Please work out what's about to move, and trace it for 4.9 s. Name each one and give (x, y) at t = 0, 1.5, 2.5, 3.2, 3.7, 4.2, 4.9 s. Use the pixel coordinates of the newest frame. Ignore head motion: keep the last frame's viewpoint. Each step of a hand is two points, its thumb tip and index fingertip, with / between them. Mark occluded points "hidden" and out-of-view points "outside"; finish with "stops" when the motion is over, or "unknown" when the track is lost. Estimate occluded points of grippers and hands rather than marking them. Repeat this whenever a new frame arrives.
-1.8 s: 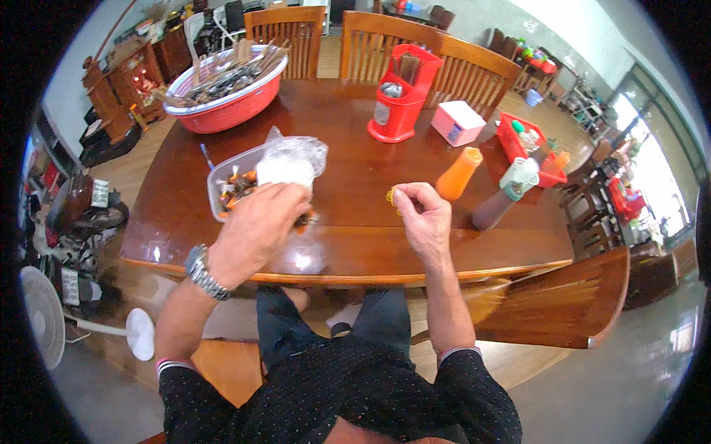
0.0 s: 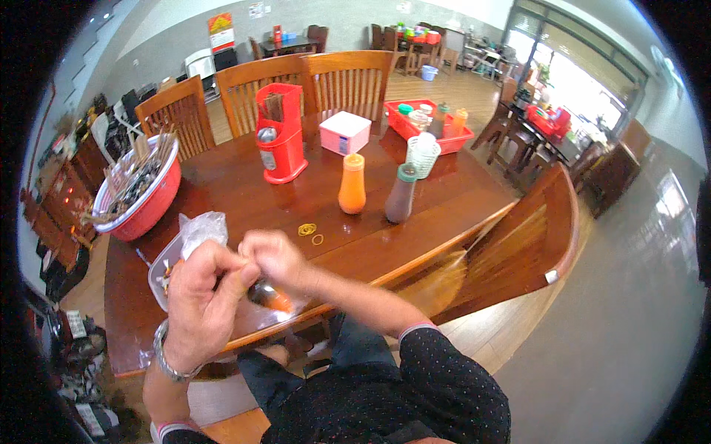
small filled sauce pouch: (270, 296) hidden (238, 295) (250, 305) (254, 295) (246, 295) (240, 306)
left hand: (246, 259)/(241, 268) (230, 305)/(233, 308) (228, 292)/(224, 291) (229, 286)/(241, 293) (250, 303)/(252, 287) (253, 300)/(243, 287) (236, 308)/(231, 295)
right hand: (242, 267)/(232, 260) (233, 309)/(239, 316) (267, 303)/(272, 298) (278, 335)/(240, 286) (267, 315)/(242, 278) (280, 337)/(249, 321) (266, 305)/(257, 303)

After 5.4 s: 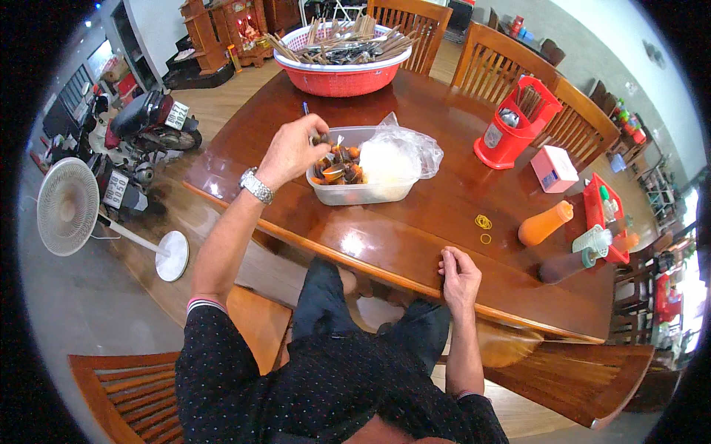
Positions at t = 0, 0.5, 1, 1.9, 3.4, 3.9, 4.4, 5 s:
crinkled clear plastic bag with white contents: (398, 157) (413, 162) (369, 154) (366, 154) (398, 153) stops
small empty clear plastic pouch: hidden hidden hidden hidden (461, 215) (446, 213) (447, 202) (431, 213)
left hand: (327, 148)/(320, 136) (400, 153)/(416, 137) (344, 131)/(346, 127) (337, 128)/(337, 124) (446, 217)/(447, 209) (425, 225)/(423, 208) (421, 210)/(392, 148) (419, 205)/(408, 159)
right hand: (445, 253)/(443, 249) (456, 191)/(453, 186) (389, 149)/(391, 153) (389, 153)/(395, 154) (477, 225)/(475, 217) (466, 217)/(466, 208) (470, 217)/(474, 211) (440, 230)/(453, 209)

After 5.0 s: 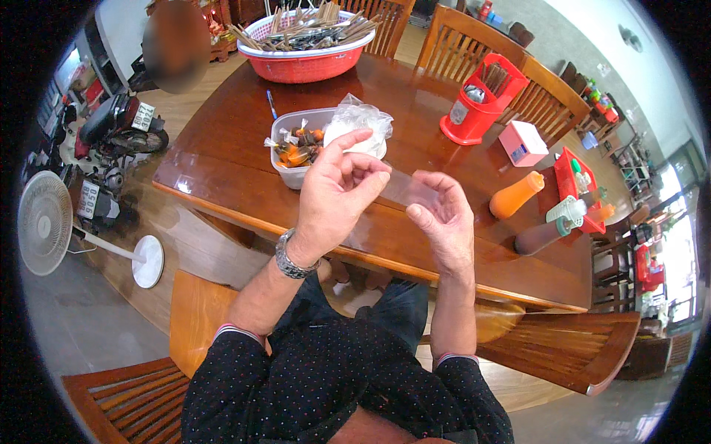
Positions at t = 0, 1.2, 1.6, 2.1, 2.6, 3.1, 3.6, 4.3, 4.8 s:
small empty clear plastic pouch: (398, 186) (398, 207) (396, 211) (408, 209) (405, 224) (415, 226) (421, 214) (397, 213) (401, 218)
left hand: (385, 178)/(371, 134) (397, 211)/(391, 208) (396, 216)/(390, 208) (395, 215)/(396, 197) (395, 214)/(394, 209) (396, 223)/(398, 218) (400, 227)/(414, 195) (394, 217)/(396, 198) (403, 223)/(404, 203)
right hand: (409, 204)/(421, 182) (407, 226)/(414, 195) (407, 229)/(407, 209) (418, 218)/(417, 212) (413, 237)/(413, 225) (402, 255)/(399, 232) (406, 220)/(402, 207) (391, 232)/(393, 211) (387, 230)/(388, 214)

